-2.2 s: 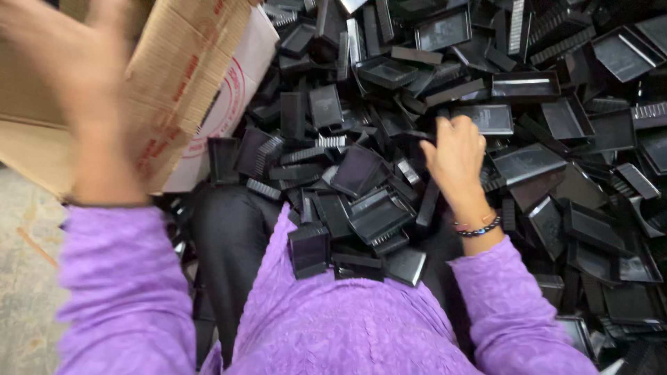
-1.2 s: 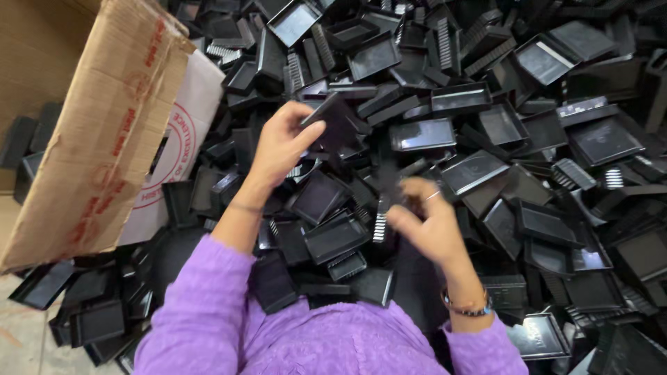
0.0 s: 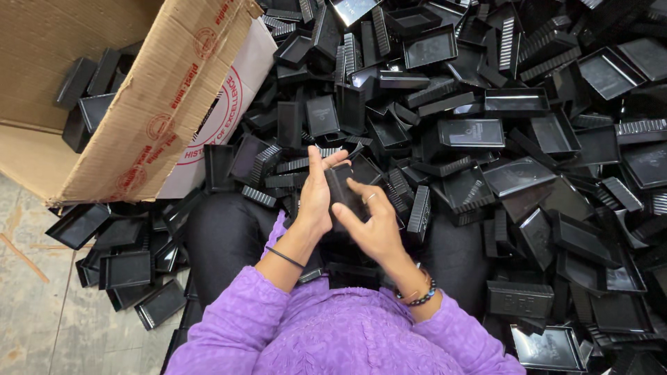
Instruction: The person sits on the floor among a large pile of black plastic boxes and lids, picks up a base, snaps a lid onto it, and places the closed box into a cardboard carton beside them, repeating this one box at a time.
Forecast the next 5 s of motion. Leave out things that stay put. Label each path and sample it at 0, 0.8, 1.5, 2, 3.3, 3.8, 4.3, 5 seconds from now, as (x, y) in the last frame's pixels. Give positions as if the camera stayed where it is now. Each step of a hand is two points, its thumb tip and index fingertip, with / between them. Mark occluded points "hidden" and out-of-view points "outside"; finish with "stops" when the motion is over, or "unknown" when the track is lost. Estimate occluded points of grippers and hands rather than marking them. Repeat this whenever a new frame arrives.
black plastic box base: (340, 194) (57, 5) hidden hidden hidden hidden hidden hidden
black plastic lid: (347, 192) (57, 5) hidden hidden hidden hidden hidden hidden
black plastic box base: hidden hidden (267, 188) (344, 169) (314, 194) (85, 71) stops
black plastic lid: hidden hidden (340, 154) (355, 169) (316, 191) (85, 68) stops
black plastic box base: hidden hidden hidden (388, 128) (388, 128) (387, 132) (318, 174) (319, 210)
left hand: (307, 152)/(342, 157) (154, 49)/(92, 30) (275, 154)/(274, 149) (331, 154)/(347, 152) (319, 197)/(312, 156) (232, 82)/(210, 71) (320, 162)/(312, 139) (316, 173)/(322, 173)
right hand: (336, 210)/(349, 182) (372, 162)/(376, 154) (360, 172)/(362, 159) (342, 193)/(361, 152) (330, 213)/(331, 189) (385, 161)/(391, 149) (371, 129)/(375, 115) (382, 163)/(394, 145)

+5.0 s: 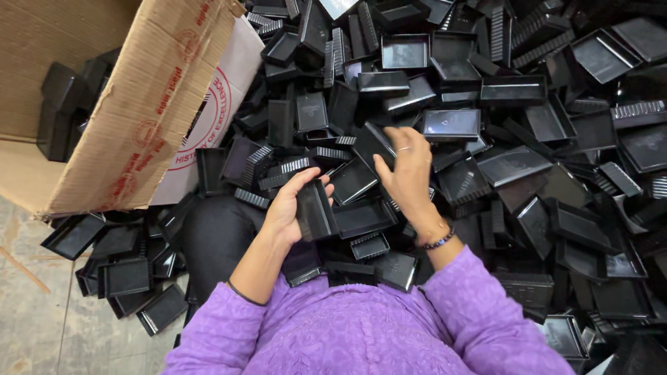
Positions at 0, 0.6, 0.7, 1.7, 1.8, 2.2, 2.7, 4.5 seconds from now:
black plastic box base: (315, 209) (313, 193) (322, 195) (30, 63) hidden hidden hidden hidden
black plastic lid: (375, 148) (376, 164) (350, 190) (30, 55) hidden hidden hidden hidden
black plastic box base: hidden hidden hidden hidden hidden (319, 181) (320, 204) (16, 78)
black plastic lid: hidden hidden hidden hidden hidden hidden (357, 171) (16, 71)
left hand: (311, 172)/(317, 171) (269, 155)/(314, 153) (278, 154)/(323, 151) (126, 73)/(64, 39) (113, 37)/(13, 14) (314, 152)/(319, 148) (319, 163)/(332, 163) (110, 125)/(74, 126)
right hand: (377, 158)/(388, 140) (363, 191)/(379, 150) (351, 206)/(362, 166) (346, 185)/(363, 160) (367, 181)/(381, 163) (349, 188)/(351, 174) (380, 167)/(388, 149) (306, 130)/(313, 119)

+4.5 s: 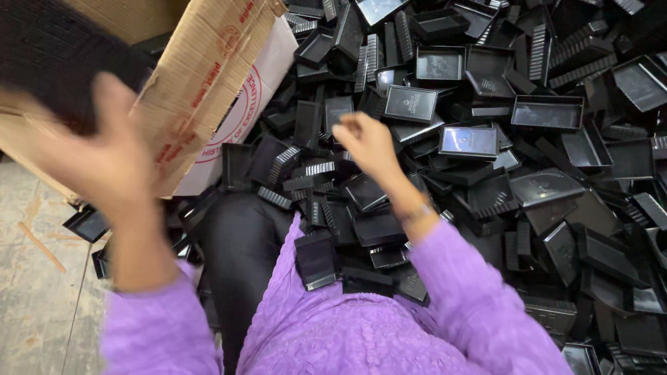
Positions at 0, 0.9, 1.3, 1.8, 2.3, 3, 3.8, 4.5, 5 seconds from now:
black plastic box base: hidden (289, 177) (327, 235) (352, 209) (334, 199) hidden hidden hidden hidden
black plastic lid: hidden hidden (368, 157) (372, 175) (340, 196) hidden hidden hidden hidden
black plastic box base: hidden hidden hidden hidden (371, 184) (362, 181) (336, 207) (342, 199) (325, 201)
black plastic lid: hidden hidden hidden hidden hidden hidden (350, 145) (347, 196) (329, 199)
left hand: (146, 113)/(111, 110) (283, 153)/(278, 143) (317, 182)/(334, 188) (344, 156)/(364, 158) (301, 152)/(342, 157) (261, 136)/(241, 126) (302, 157)/(340, 169) (309, 156)/(346, 160) (285, 162)/(318, 172)
right hand: (330, 133)/(338, 122) (326, 188)/(330, 161) (377, 169)/(384, 144) (362, 196)/(389, 163) (341, 239)/(353, 201) (359, 193)/(370, 176) (374, 155)/(377, 137) (347, 226)/(355, 194) (332, 233)/(345, 193)

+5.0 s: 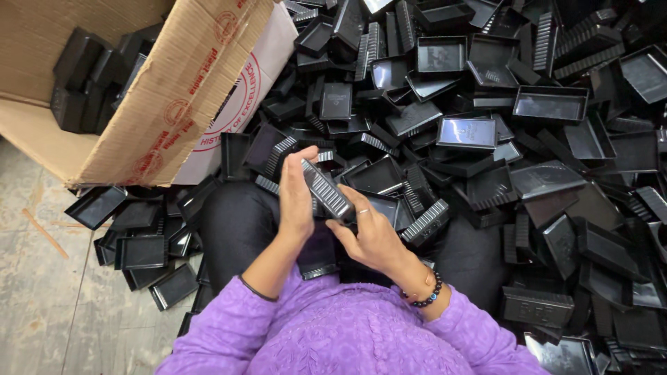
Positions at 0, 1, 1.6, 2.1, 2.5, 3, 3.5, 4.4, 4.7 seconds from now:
black plastic box base: hidden (372, 210) (363, 213) (341, 191) (332, 196) (323, 199) hidden hidden hidden
black plastic lid: hidden (369, 176) (381, 187) (358, 185) (342, 190) (328, 196) hidden hidden hidden
black plastic lid: (336, 101) (336, 101) (336, 101) (336, 101) (336, 101) (336, 101) (336, 101) (337, 97) (349, 136)
right hand: (331, 224)/(344, 184) (379, 168)/(383, 143) (386, 211)/(391, 188) (363, 189)/(373, 169) (349, 194)/(360, 168) (333, 231)/(346, 195) (332, 164)/(330, 140) (308, 114)/(336, 79) (346, 146)/(354, 120)

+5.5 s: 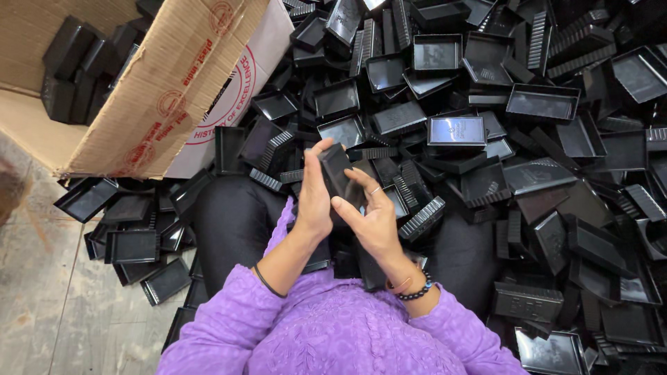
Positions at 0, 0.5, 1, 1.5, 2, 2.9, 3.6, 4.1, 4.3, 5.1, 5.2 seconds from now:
black plastic box base: (333, 179) (325, 182) (322, 184) (102, 19) hidden hidden hidden hidden hidden hidden hidden
black plastic lid: (341, 175) (331, 179) (324, 181) (101, 15) hidden hidden hidden hidden hidden hidden hidden
black plastic box base: (338, 99) (338, 99) (338, 99) (338, 97) (267, 154) (330, 182) (317, 173) (323, 168) (327, 171) (130, 5) (130, 5)
black plastic lid: (342, 132) (342, 132) (342, 132) (342, 132) (340, 133) (339, 180) (320, 171) (325, 166) (329, 169) (130, 3) (130, 3)
left hand: (312, 158)/(330, 140) (299, 159)/(316, 141) (336, 187)/(312, 163) (224, 100)/(174, 66) (273, 140)/(254, 122) (306, 139)/(336, 136) (303, 147)/(310, 152) (315, 145)/(310, 158) (315, 146)/(310, 162) (289, 129)/(270, 108) (318, 140)/(308, 125)
right hand: (334, 205)/(346, 173) (329, 217)/(338, 179) (342, 201)/(345, 177) (346, 108)/(347, 109) (335, 148)/(337, 136) (335, 193)/(345, 159) (328, 205)/(342, 170) (339, 201)/(349, 167) (345, 193)/(353, 168) (338, 107)/(347, 90) (343, 99)/(350, 94)

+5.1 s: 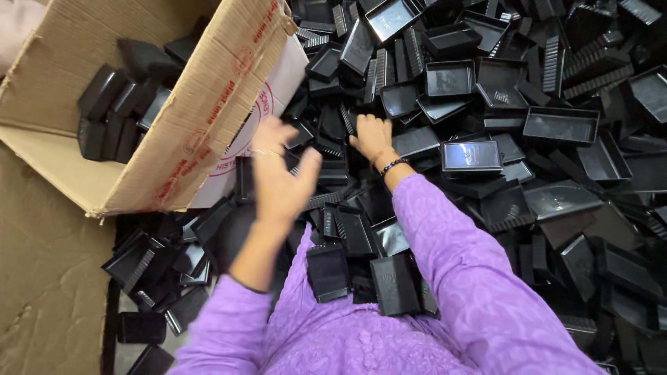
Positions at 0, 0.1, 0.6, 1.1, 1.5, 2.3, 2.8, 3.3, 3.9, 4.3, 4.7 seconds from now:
black plastic box base: (354, 118) (359, 114) (337, 179) (327, 219) (342, 211) (268, 169) (133, 59) (133, 59) (133, 59) (133, 59) hidden
black plastic lid: hidden hidden hidden (347, 141) (365, 175) (268, 165) (133, 55) (133, 55) (133, 55) (133, 55) hidden
black plastic box base: hidden hidden hidden hidden (332, 122) (332, 122) (329, 121) (344, 115) (338, 204) (333, 212) (108, 71)
black plastic lid: hidden hidden (437, 141) (437, 141) (437, 141) (437, 141) (438, 133) (402, 157) (366, 204) (345, 213) (114, 68)
left hand: (305, 157)/(286, 137) (333, 166)/(322, 150) (354, 190)/(323, 148) (316, 168)/(335, 180) (322, 160)/(355, 162) (254, 153)/(230, 149) (342, 111)/(324, 99) (338, 130)/(330, 106) (318, 172)/(348, 166) (303, 170)/(337, 173) (135, 106)/(113, 98)
right hand: (350, 131)/(359, 114) (356, 124)/(363, 119) (345, 159)/(339, 155) (358, 144)/(360, 144) (360, 202)/(372, 168) (358, 199)/(360, 176) (402, 168)/(393, 145) (387, 169)/(407, 148) (354, 210)/(364, 183) (344, 242)/(355, 207) (351, 179)/(353, 163)

